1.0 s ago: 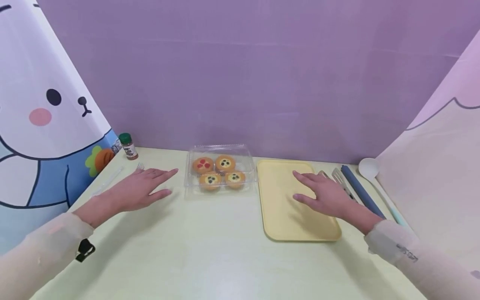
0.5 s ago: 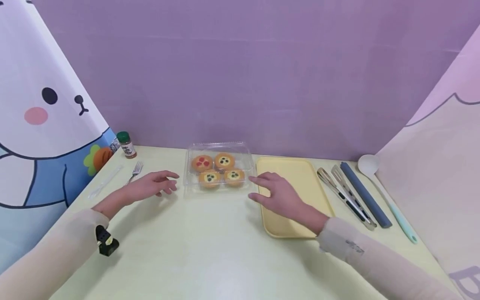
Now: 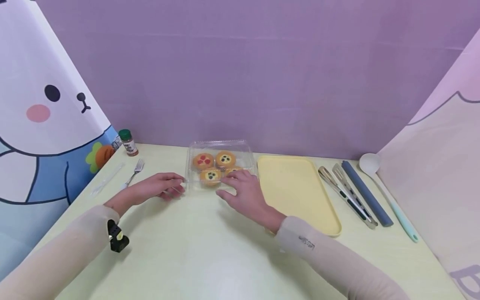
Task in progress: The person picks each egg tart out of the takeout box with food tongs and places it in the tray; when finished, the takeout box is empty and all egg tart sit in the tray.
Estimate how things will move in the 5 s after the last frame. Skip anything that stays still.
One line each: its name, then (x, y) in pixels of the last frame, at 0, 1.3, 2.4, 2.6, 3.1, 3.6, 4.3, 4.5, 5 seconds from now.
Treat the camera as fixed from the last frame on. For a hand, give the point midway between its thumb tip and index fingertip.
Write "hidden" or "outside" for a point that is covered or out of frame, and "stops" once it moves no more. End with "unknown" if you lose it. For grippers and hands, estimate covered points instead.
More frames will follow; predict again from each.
right hand: (217, 187) (195, 186) (191, 183) (191, 183) (191, 182) (192, 182) (189, 172) (188, 171) (187, 164)

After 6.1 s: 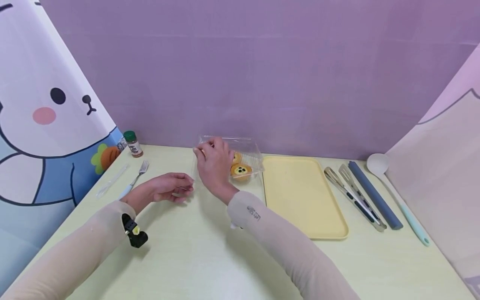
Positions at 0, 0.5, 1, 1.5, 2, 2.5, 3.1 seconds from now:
clear plastic hinged takeout box: (228, 163) (228, 161) (228, 161) (229, 160) (230, 156) (229, 154) (230, 152)
right hand: (193, 148) (195, 143) (194, 140) (191, 132) (191, 126) (190, 119) (191, 112)

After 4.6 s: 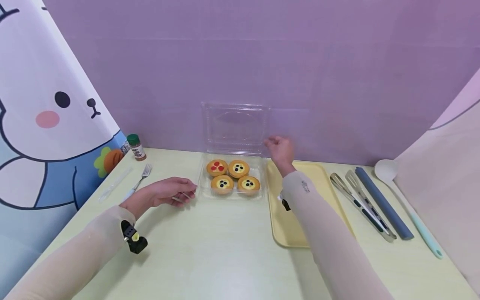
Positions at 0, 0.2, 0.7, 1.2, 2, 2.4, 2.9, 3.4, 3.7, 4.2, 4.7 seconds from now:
metal food tongs: (365, 205) (365, 205) (365, 205) (365, 205) (365, 205) (365, 205) (365, 205) (366, 207) (366, 206) (366, 204) (371, 189)
right hand: (265, 139) (264, 139) (265, 140) (266, 138) (290, 154) (321, 175) (356, 191) (360, 203) (362, 205) (363, 203) (368, 188)

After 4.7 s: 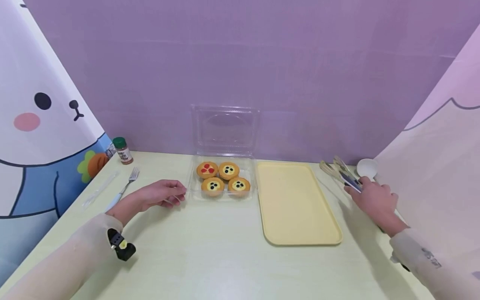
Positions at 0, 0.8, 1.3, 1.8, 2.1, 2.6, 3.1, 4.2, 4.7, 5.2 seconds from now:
metal food tongs: (355, 185) (313, 171) (287, 171) (270, 172) (261, 173) (251, 170) (243, 168) (235, 169) stops
right hand: (352, 185) (310, 170) (285, 172) (268, 173) (259, 175) (251, 172) (243, 170) (234, 171) stops

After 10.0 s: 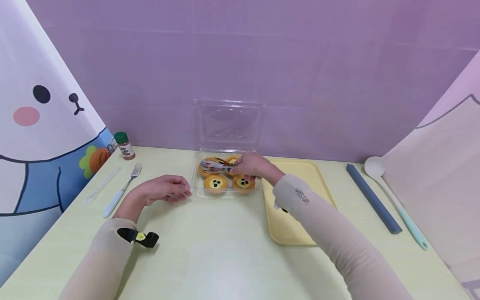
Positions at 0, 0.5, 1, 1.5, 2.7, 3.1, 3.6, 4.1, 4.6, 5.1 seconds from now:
metal food tongs: (233, 167) (236, 166) (234, 166) (237, 166) (242, 165) (240, 164) (246, 161) (257, 162) (276, 161) (302, 165)
egg tart with red berries: (209, 167) (210, 167) (209, 167) (210, 165) (213, 162) (210, 160) (214, 155) (224, 153) (240, 150) (267, 150)
right hand: (230, 175) (231, 172) (231, 173) (233, 170) (238, 167) (237, 166) (241, 163) (255, 164) (274, 165) (300, 167)

